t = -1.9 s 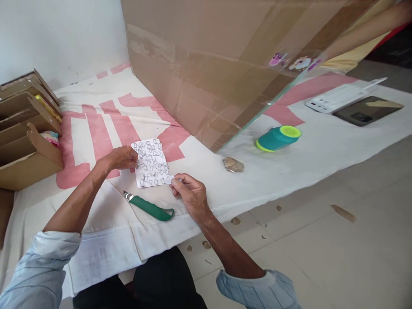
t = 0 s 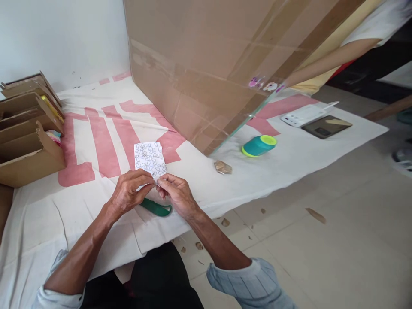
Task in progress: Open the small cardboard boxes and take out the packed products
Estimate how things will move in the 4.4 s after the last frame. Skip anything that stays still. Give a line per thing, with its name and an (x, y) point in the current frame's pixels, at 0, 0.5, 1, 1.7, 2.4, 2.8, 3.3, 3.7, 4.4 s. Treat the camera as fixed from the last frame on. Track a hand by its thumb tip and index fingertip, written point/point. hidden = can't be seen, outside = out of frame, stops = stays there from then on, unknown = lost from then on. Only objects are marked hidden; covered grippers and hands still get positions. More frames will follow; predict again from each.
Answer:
left hand: (155, 185)/(156, 186) (155, 187)/(156, 183) (152, 186)/(153, 185) (149, 189)/(149, 181) (147, 185)/(145, 178) (152, 189)/(160, 192) (151, 196)/(158, 199) (150, 197)/(156, 200) (148, 195)/(142, 180)
right hand: (155, 180)/(158, 187) (154, 182)/(157, 189) (153, 183)/(155, 191) (157, 183)/(156, 187) (158, 187)/(156, 188) (155, 182)/(156, 196) (155, 182)/(156, 193) (151, 186)/(152, 189) (154, 187)/(156, 186)

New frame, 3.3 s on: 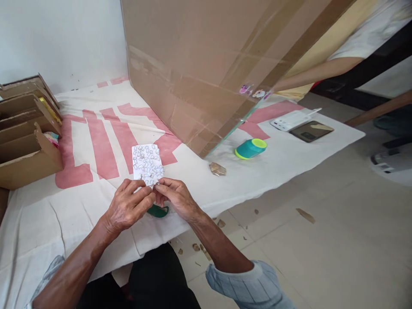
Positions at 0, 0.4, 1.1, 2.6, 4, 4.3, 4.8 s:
small white paper label: (153, 187) (152, 190) (152, 193) (153, 186) (162, 185) (161, 185) (152, 188)
left hand: (150, 197)/(156, 200) (149, 197)/(154, 201) (147, 197)/(141, 182) (139, 180)/(137, 184) (137, 173)/(137, 173) (133, 170)/(137, 172) (153, 192)/(148, 190)
right hand: (153, 183)/(154, 194) (149, 187)/(150, 191) (153, 189)/(154, 188) (155, 186)/(157, 192) (163, 185)/(164, 190) (162, 185)/(163, 190) (153, 190)/(154, 195)

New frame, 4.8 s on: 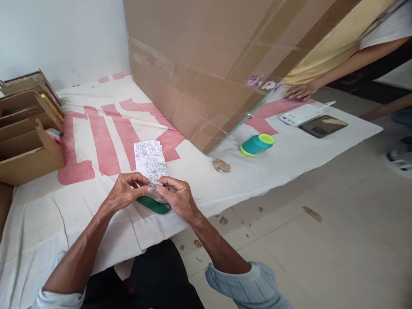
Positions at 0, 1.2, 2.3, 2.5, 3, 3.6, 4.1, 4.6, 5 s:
small white paper label: (153, 185) (151, 182) (163, 178) (168, 177) (169, 177) (165, 179) (156, 184) stops
left hand: (155, 188)/(149, 187) (151, 184)/(145, 189) (141, 178)/(137, 185) (135, 169)/(132, 174) (139, 170)/(138, 173) (138, 169)/(139, 170) (152, 186)/(163, 185) (156, 186)/(159, 189) (139, 175)/(140, 179)
right hand: (154, 186)/(156, 191) (152, 183)/(153, 187) (164, 177)/(165, 183) (170, 175)/(170, 181) (171, 177)/(170, 183) (167, 179)/(163, 181) (162, 183)/(155, 190) (154, 192)/(152, 192) (156, 189)/(155, 195)

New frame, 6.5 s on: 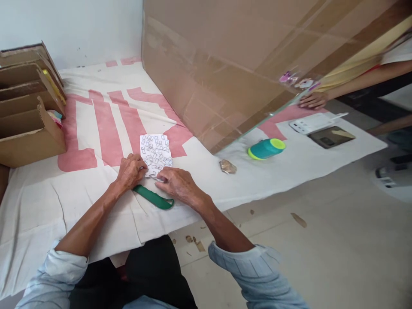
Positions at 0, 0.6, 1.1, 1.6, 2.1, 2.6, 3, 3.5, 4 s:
left hand: (144, 169)/(147, 172) (140, 170)/(147, 171) (132, 167)/(139, 167) (143, 161)/(143, 161) (135, 161)/(141, 162) (133, 168)/(137, 167) (144, 171)/(151, 168) (140, 171)/(144, 169) (82, 209)/(84, 211)
right hand: (159, 181)/(158, 182) (163, 175)/(160, 178) (155, 170)/(151, 167) (164, 161)/(158, 162) (161, 157)/(156, 158) (180, 167)/(176, 165) (185, 165)/(179, 162) (181, 169)/(177, 167) (181, 179)/(178, 177)

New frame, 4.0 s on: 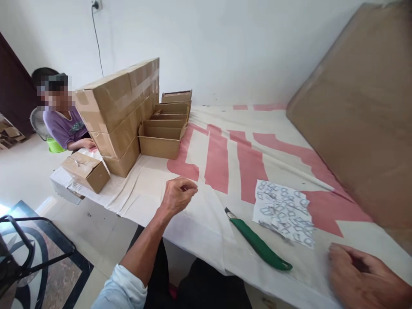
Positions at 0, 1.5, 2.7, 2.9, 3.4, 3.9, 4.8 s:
small taped cardboard box: (86, 172) (85, 170) (156, 213) (156, 213) (167, 225) (184, 230) (186, 230)
left hand: (194, 190)/(196, 191) (95, 176)/(88, 167) (132, 213)/(129, 195) (135, 218)/(133, 188) (145, 236)/(138, 194) (159, 255)/(151, 201) (163, 259)/(158, 219)
right hand: (330, 246)/(322, 241) (260, 245)/(264, 243) (262, 249)/(263, 244) (265, 251)/(267, 245) (215, 236)/(212, 215) (244, 238)/(234, 220) (251, 239)/(237, 220)

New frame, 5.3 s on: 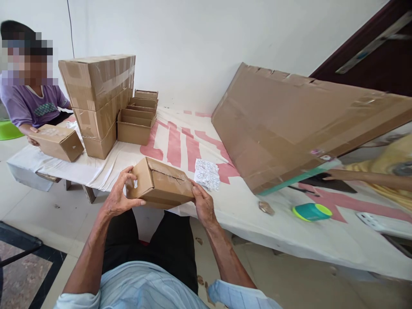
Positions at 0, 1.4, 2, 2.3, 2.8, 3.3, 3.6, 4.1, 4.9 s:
green utility knife: hidden hidden (191, 186) (199, 178) (154, 174) (144, 173) (141, 173) (171, 171) (213, 168)
small taped cardboard box: (160, 183) (152, 185) (151, 185) (151, 187) (148, 189) (147, 189) (148, 188) (150, 186) (150, 183)
left hand: (145, 203)/(137, 181) (130, 186)/(129, 172) (132, 187)/(130, 174) (133, 189)/(131, 175) (133, 191)/(130, 176) (134, 191)/(130, 177) (133, 190)/(130, 176) (131, 187)/(129, 174) (132, 185)/(128, 164)
right hand: (192, 186)/(186, 180) (179, 186)/(176, 176) (196, 195)/(195, 191) (204, 184)/(200, 183) (159, 176)/(157, 177) (150, 174)/(153, 175) (149, 172)/(153, 173) unknown

